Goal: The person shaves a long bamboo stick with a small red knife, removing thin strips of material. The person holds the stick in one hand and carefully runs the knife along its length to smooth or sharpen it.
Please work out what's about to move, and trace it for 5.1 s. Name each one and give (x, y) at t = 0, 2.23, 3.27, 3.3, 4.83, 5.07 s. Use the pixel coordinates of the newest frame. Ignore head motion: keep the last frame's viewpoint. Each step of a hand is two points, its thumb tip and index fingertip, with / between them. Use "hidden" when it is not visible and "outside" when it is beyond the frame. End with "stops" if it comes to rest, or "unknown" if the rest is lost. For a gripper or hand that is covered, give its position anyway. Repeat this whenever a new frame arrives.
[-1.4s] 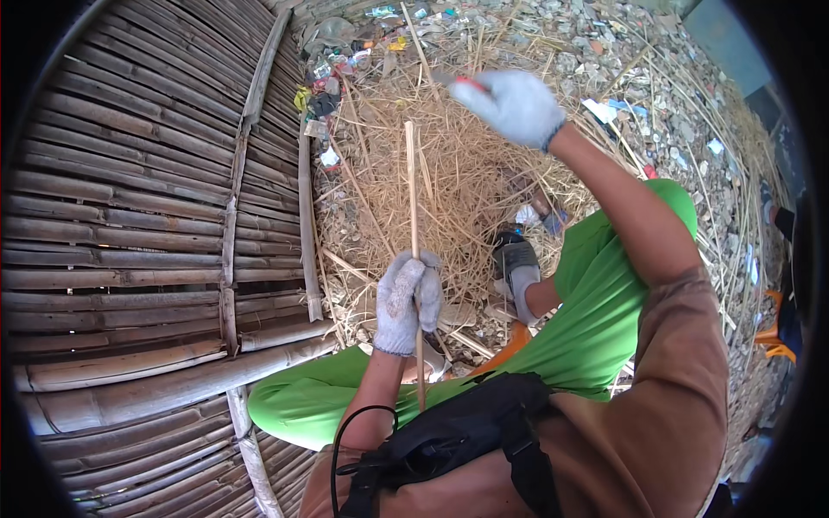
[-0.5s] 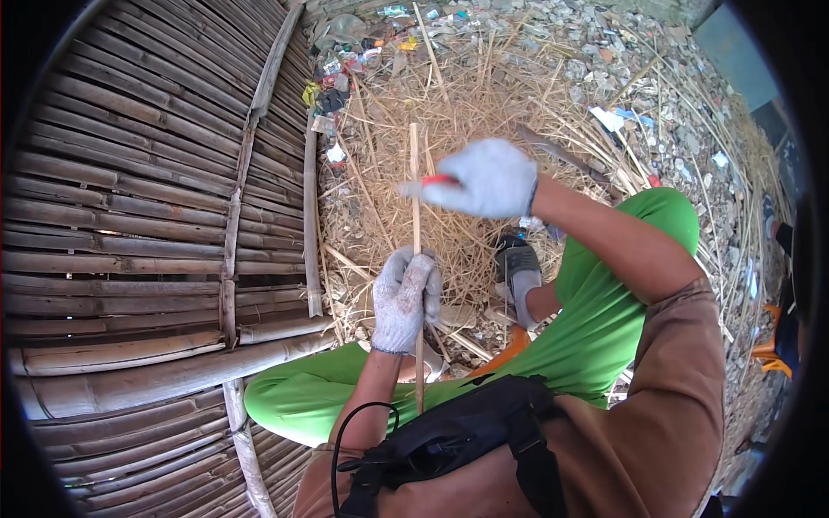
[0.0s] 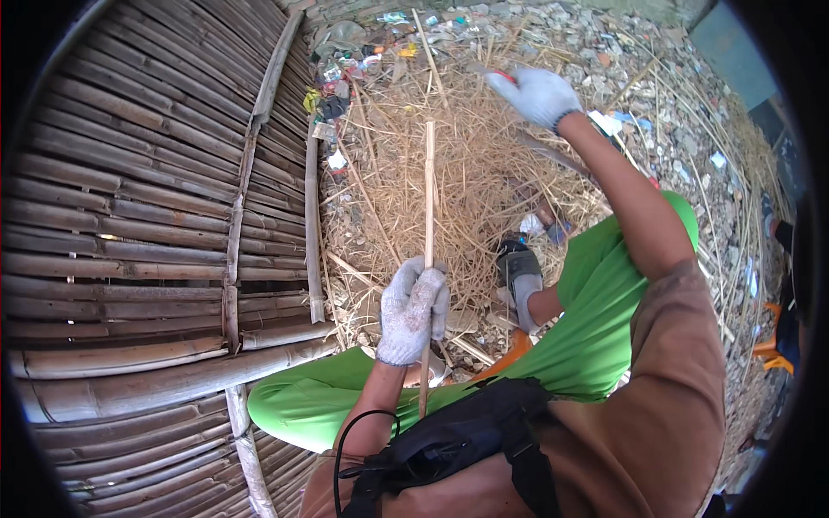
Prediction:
long bamboo stick: (429, 262) (438, 268) (426, 264) (425, 263) (436, 270) (414, 271)
small red knife: (499, 75) (441, 178) (484, 88) (475, 104) (555, 43) (446, 151)
left hand: (431, 269)/(439, 267) (430, 256)/(440, 249) (431, 257)/(441, 258) (427, 255)/(436, 255) (429, 254)/(444, 262) (412, 254)/(427, 255)
right hand: (480, 84)/(514, 103) (431, 191)/(451, 193) (470, 96)/(495, 110) (465, 107)/(489, 120) (506, 70)/(529, 90) (440, 164)/(466, 161)

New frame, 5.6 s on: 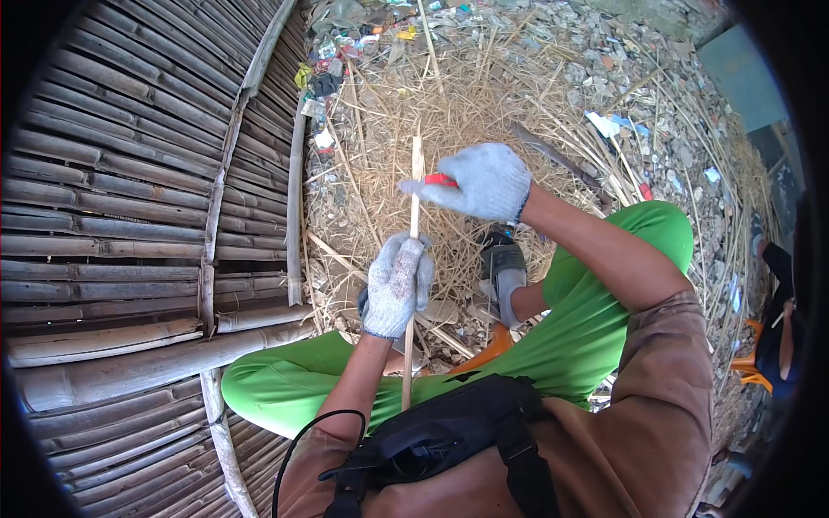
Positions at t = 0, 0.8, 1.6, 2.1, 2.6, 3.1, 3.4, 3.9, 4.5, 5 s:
long bamboo stick: (413, 254) (415, 256) (415, 257) (414, 255) (412, 256) (411, 255) (441, 265) (414, 258) (411, 256) (417, 258)
small red knife: (433, 180) (451, 120) (433, 184) (435, 169) (463, 107) (431, 182) (527, 52) (431, 183) (431, 183) (458, 129)
left hand: (415, 243)/(428, 243) (423, 253)/(435, 257) (419, 248)/(428, 247) (414, 241)/(427, 243) (416, 247)/(423, 245) (415, 247)/(424, 245) (443, 272)/(452, 270) (420, 254)/(426, 253) (416, 254)/(422, 252) (425, 256)/(430, 249)
right hand: (430, 195)/(465, 186) (453, 122)/(477, 117) (428, 202)/(461, 189) (428, 183)/(460, 168) (457, 107)/(479, 118) (420, 199)/(459, 189) (499, 56)/(520, 79) (426, 197)/(462, 188) (424, 193)/(461, 187) (444, 137)/(480, 144)

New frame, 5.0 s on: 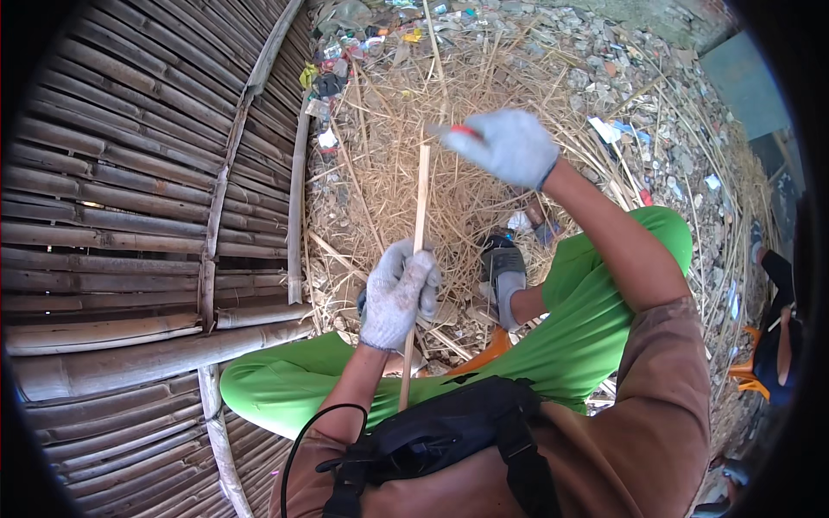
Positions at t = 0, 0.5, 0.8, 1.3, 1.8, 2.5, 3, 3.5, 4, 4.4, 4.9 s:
small red knife: (459, 131) (479, 96) (431, 181) (500, 75) (433, 174) (433, 173) (431, 177) (438, 159) (472, 102) (430, 184) (465, 96)
right hand: (445, 139)/(480, 146) (459, 110)/(491, 121) (426, 196)/(459, 186) (470, 90)/(502, 106) (423, 188)/(460, 179) (422, 185)/(465, 179) (419, 191)/(459, 185) (425, 170)/(468, 172) (451, 117)/(489, 131) (423, 204)/(460, 189) (454, 108)/(487, 118)

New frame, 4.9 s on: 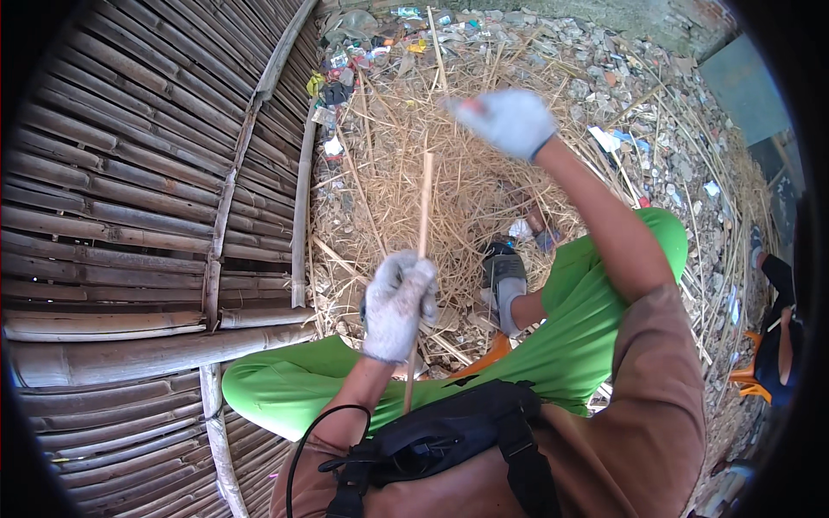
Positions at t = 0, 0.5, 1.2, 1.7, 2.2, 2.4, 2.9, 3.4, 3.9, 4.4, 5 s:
long bamboo stick: (422, 262) (417, 256) (419, 259) (418, 258) (424, 257) (417, 258) (424, 257) (440, 252) (443, 249) (454, 253) (458, 256)
small red knife: (470, 105) (439, 180) (436, 191) (448, 157) (476, 114) (440, 182) (455, 154) (495, 117) (479, 137) (528, 91) (515, 103)
left hand: (428, 265)/(425, 264) (420, 256)/(420, 253) (424, 262)/(420, 255) (422, 263)/(420, 255) (429, 266)/(427, 258) (420, 262)/(418, 254) (431, 254)/(429, 253) (446, 250)/(444, 247) (448, 249)/(446, 236) (457, 257)/(456, 246) (455, 260)/(454, 253)
right hand: (459, 117)/(490, 127) (431, 196)/(466, 190) (427, 202)/(465, 197) (441, 164)/(474, 168) (459, 123)/(492, 134) (429, 193)/(469, 191) (445, 163)/(480, 165) (478, 130)/(504, 138) (465, 154)/(499, 157) (507, 100)/(525, 116) (490, 116)/(516, 128)

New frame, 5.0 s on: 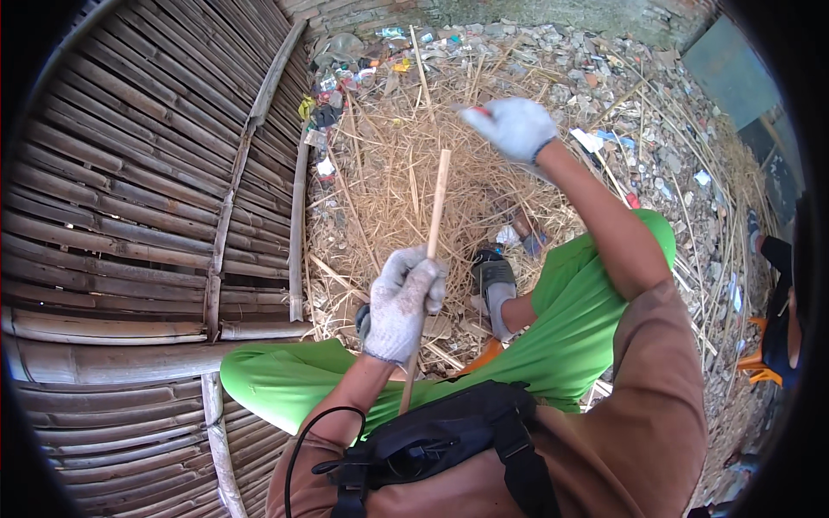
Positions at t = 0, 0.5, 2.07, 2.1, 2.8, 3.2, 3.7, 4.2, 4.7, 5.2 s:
long bamboo stick: (430, 259) (414, 260) (422, 264) (421, 262) (429, 261) (408, 256) (411, 259) (419, 258) (410, 261) (407, 258)
small red knife: (478, 111) (430, 178) (442, 164) (439, 165) (511, 90) (429, 176) (444, 150) (492, 88) (435, 160) (426, 180)
left hand: (427, 262)/(427, 257) (416, 255)/(415, 246) (422, 258)/(423, 249) (422, 258)/(422, 247) (424, 269)/(422, 256) (408, 256)/(408, 246) (412, 260)/(412, 252) (417, 265)/(417, 258) (411, 261)/(412, 254) (407, 256)/(409, 253)
right hand: (454, 126)/(484, 135) (421, 192)/(455, 188) (431, 172)/(458, 170) (429, 178)/(459, 175) (476, 94)/(507, 117) (421, 192)/(450, 187) (429, 157)/(462, 164) (465, 101)/(499, 119) (423, 164)/(460, 169) (415, 194)/(451, 193)

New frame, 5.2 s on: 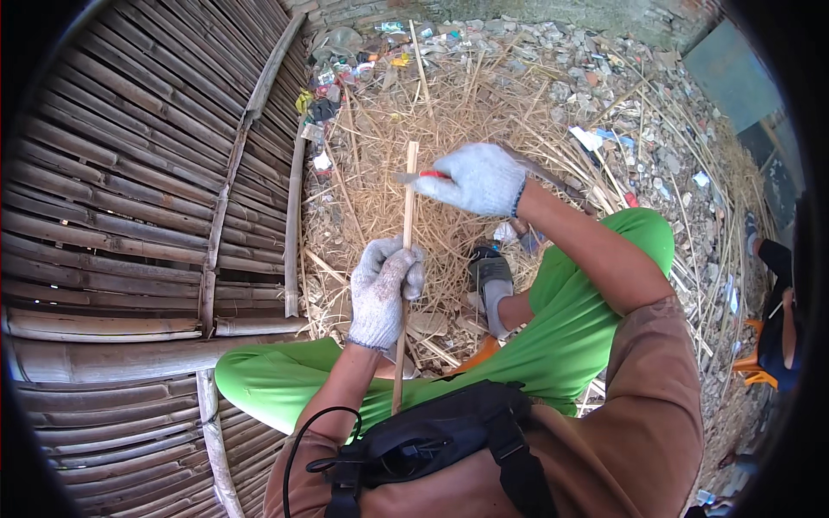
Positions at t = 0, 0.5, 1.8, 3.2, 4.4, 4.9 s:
small red knife: (427, 175) (433, 146) (431, 176) (482, 102) (471, 105) (429, 162)
right hand: (416, 189)/(452, 188) (424, 157)/(463, 155) (418, 191)/(454, 185) (455, 116)/(489, 131) (452, 122)/(486, 132) (422, 176)/(451, 168)

